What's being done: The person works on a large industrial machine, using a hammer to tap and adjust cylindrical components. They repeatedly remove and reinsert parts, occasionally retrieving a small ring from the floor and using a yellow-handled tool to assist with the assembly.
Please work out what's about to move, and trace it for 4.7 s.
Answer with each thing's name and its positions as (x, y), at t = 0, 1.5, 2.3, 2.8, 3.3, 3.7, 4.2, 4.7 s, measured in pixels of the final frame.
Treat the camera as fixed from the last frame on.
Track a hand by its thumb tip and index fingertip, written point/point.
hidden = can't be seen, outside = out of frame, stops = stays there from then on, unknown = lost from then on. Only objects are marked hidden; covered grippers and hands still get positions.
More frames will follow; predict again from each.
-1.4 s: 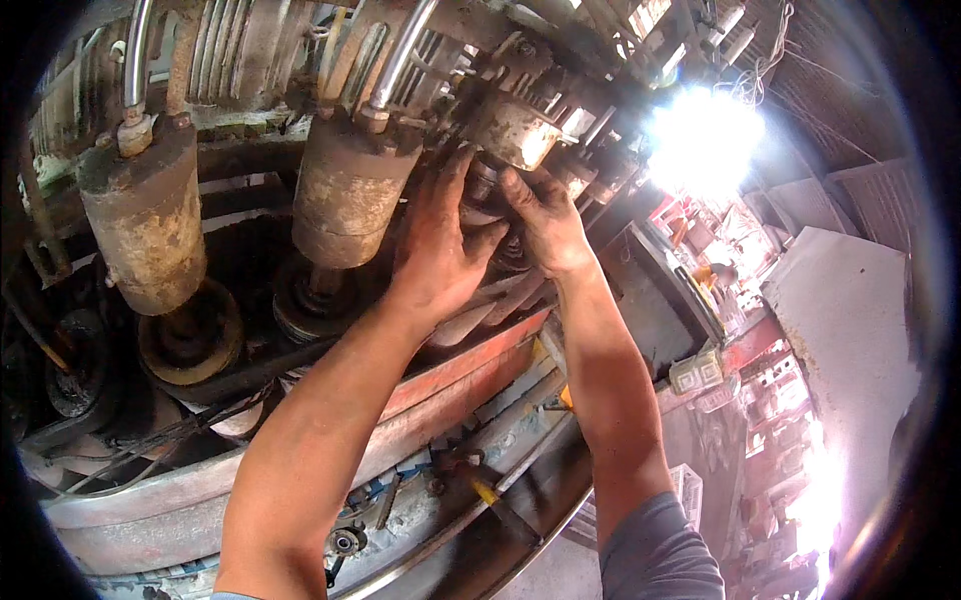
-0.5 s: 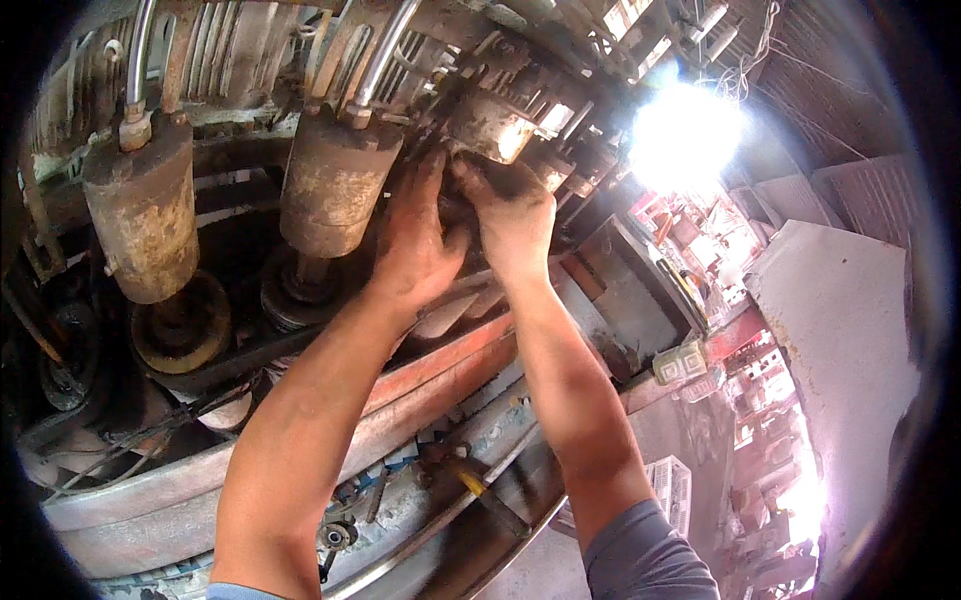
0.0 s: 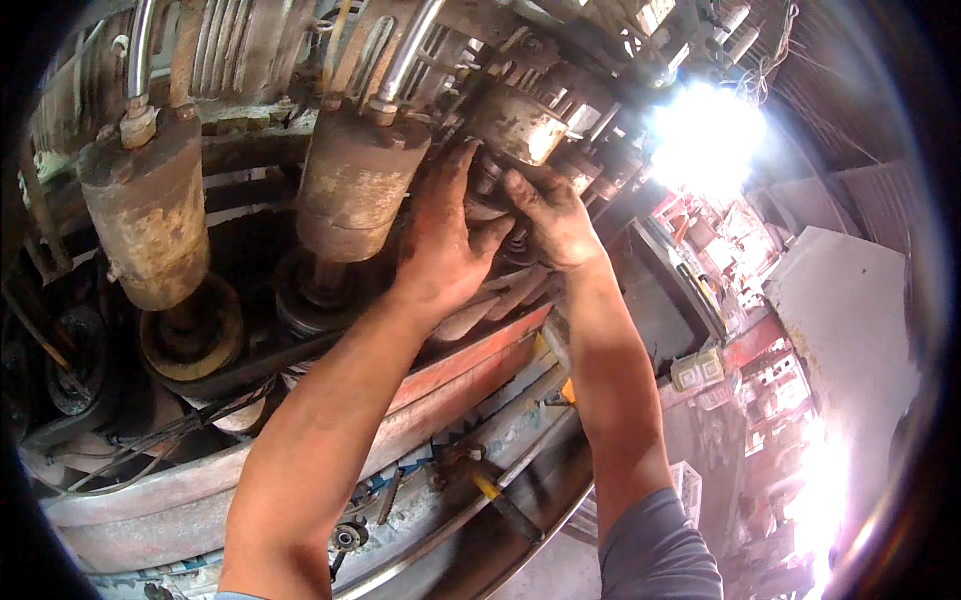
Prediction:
left hand: (503, 224)/(469, 142) (483, 221)/(457, 147) (503, 223)/(463, 144) (501, 222)/(461, 143) (489, 212)/(461, 139) (504, 218)/(471, 138) stops
right hand: (509, 172)/(489, 168) (482, 180)/(505, 176) (488, 173)/(493, 151) (497, 179)/(492, 157) (477, 181)/(503, 174) (495, 190)/(487, 166) (477, 182)/(485, 165) (494, 188)/(487, 161)

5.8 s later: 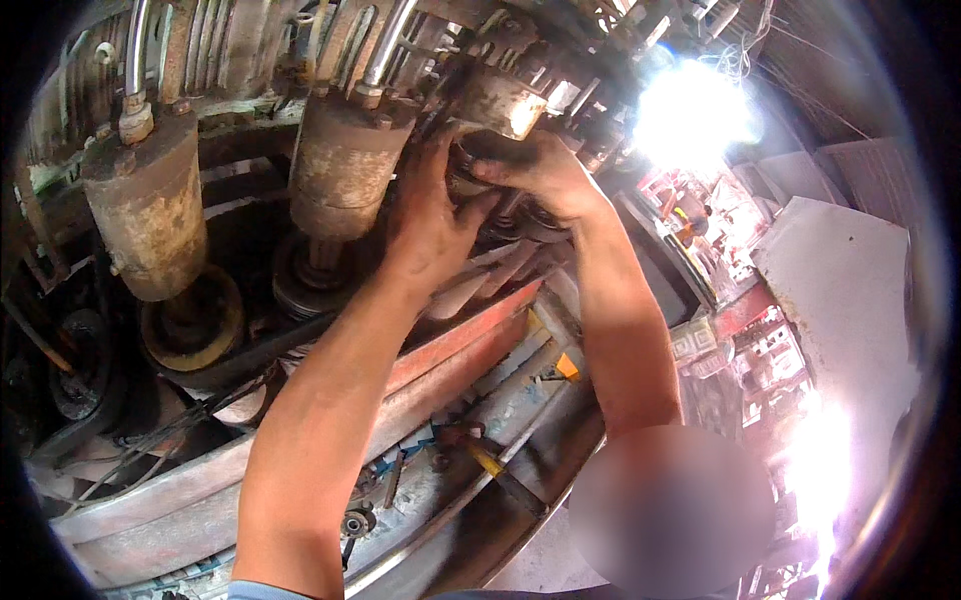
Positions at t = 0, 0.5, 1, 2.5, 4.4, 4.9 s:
right hand: (474, 168)/(472, 143) (472, 167)/(467, 137) (457, 160)/(470, 148) (467, 166)/(467, 148) (549, 444)/(556, 434) (534, 457)/(536, 454)

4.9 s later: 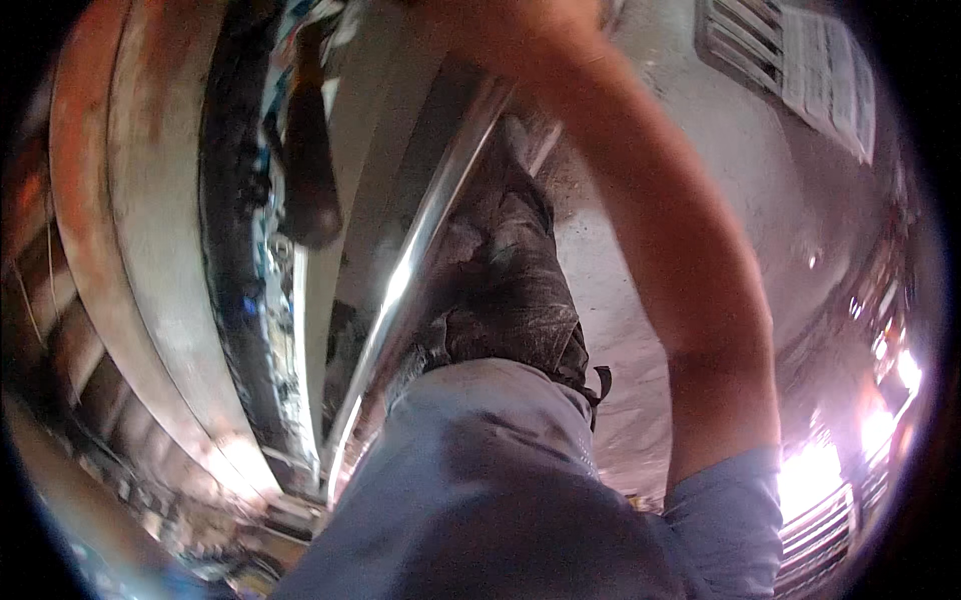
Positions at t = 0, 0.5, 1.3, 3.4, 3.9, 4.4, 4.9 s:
large flat metal ring: hidden hidden (429, 461) (409, 445) (422, 489) (432, 498) (452, 539)
right hand: outside outside (459, 150)/(443, 123) unknown

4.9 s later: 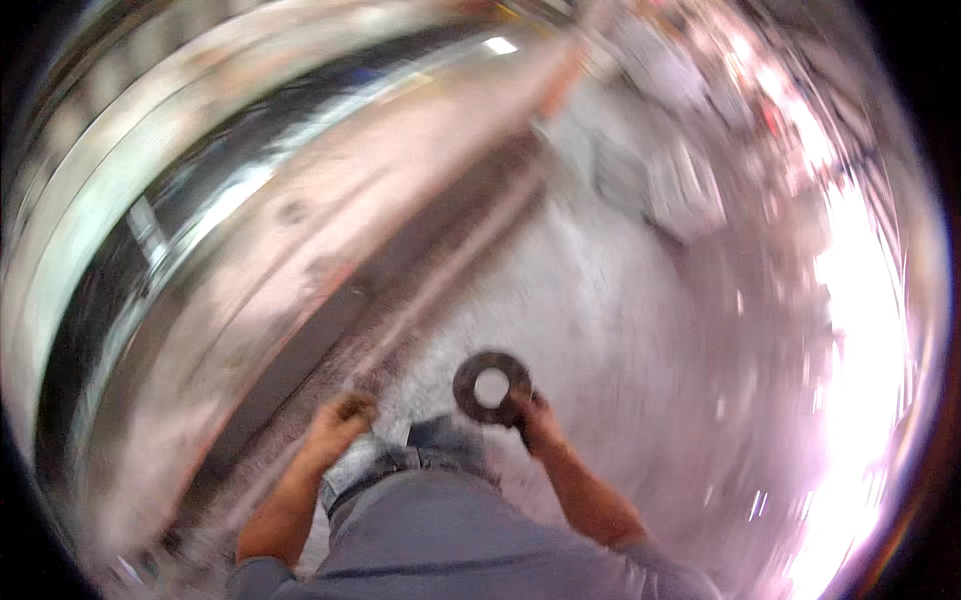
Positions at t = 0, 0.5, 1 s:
large flat metal ring: (493, 387) (619, 147) outside
left hand: (374, 413)/(372, 399) (394, 98)/(382, 78) (378, 109)/(357, 117)
right hand: (511, 388)/(505, 391) (600, 236)/(593, 239) (580, 99)/(574, 107)

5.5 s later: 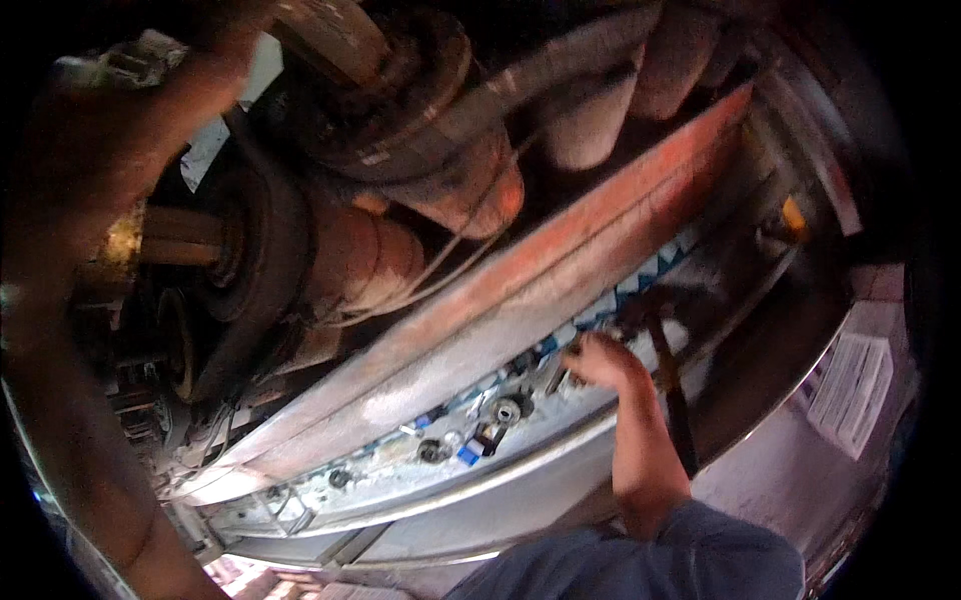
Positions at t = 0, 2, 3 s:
right hand: (559, 353)/(574, 351) (540, 313)/(548, 310) (541, 303)/(561, 282)

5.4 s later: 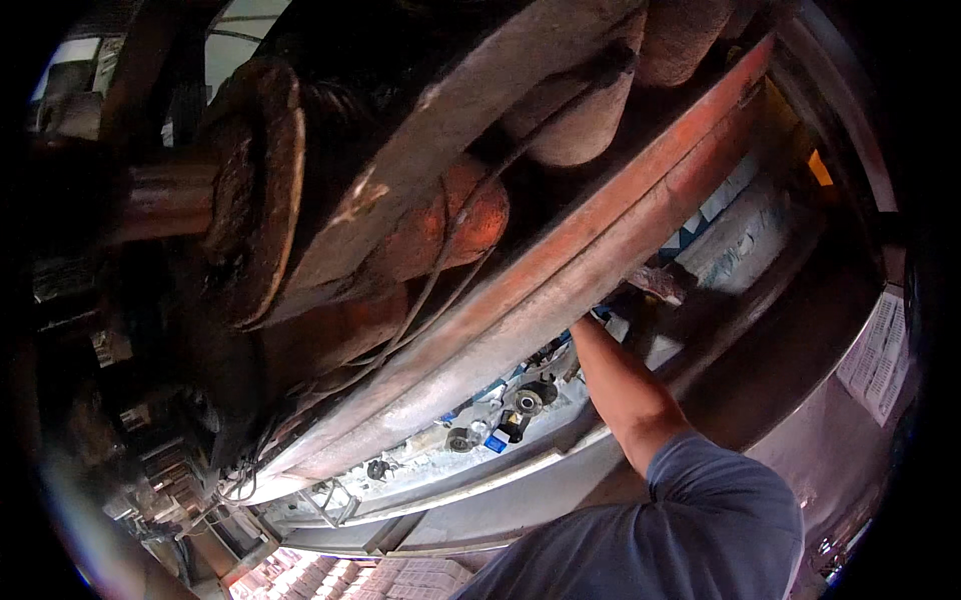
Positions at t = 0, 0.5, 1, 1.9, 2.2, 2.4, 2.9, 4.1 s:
yellow-handled hammer: (619, 304) (560, 380) (587, 362) stops
right hand: (540, 281)/(559, 257) (531, 279)/(547, 258) (606, 314)/(617, 302) unknown

